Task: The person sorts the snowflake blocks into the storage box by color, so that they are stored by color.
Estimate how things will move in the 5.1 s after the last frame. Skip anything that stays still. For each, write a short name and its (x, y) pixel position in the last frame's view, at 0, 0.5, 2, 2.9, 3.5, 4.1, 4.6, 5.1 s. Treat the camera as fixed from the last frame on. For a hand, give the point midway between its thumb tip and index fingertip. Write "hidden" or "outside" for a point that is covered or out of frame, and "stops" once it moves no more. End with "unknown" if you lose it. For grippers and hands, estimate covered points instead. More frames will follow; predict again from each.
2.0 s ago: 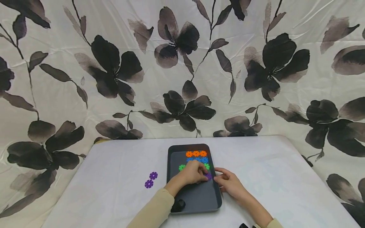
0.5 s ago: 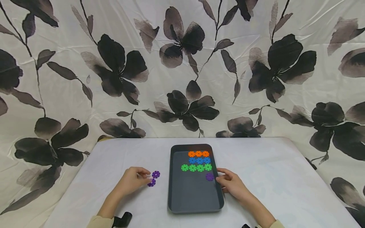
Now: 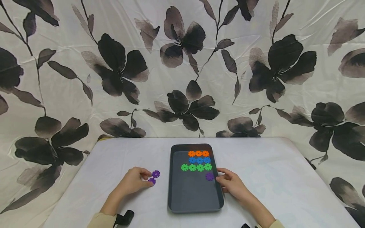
purple snowflake block: (152, 181) (152, 181) (187, 169) (200, 172) (202, 175) stops
left hand: (148, 179) (149, 179) (182, 166) (194, 168) (195, 171) stops

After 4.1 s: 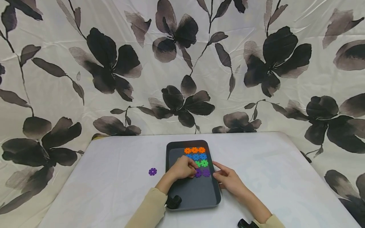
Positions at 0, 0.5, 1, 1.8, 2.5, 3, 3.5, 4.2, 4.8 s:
left hand: (192, 170) (192, 170) (192, 170) (192, 171) (178, 159) (159, 161) (150, 168) stops

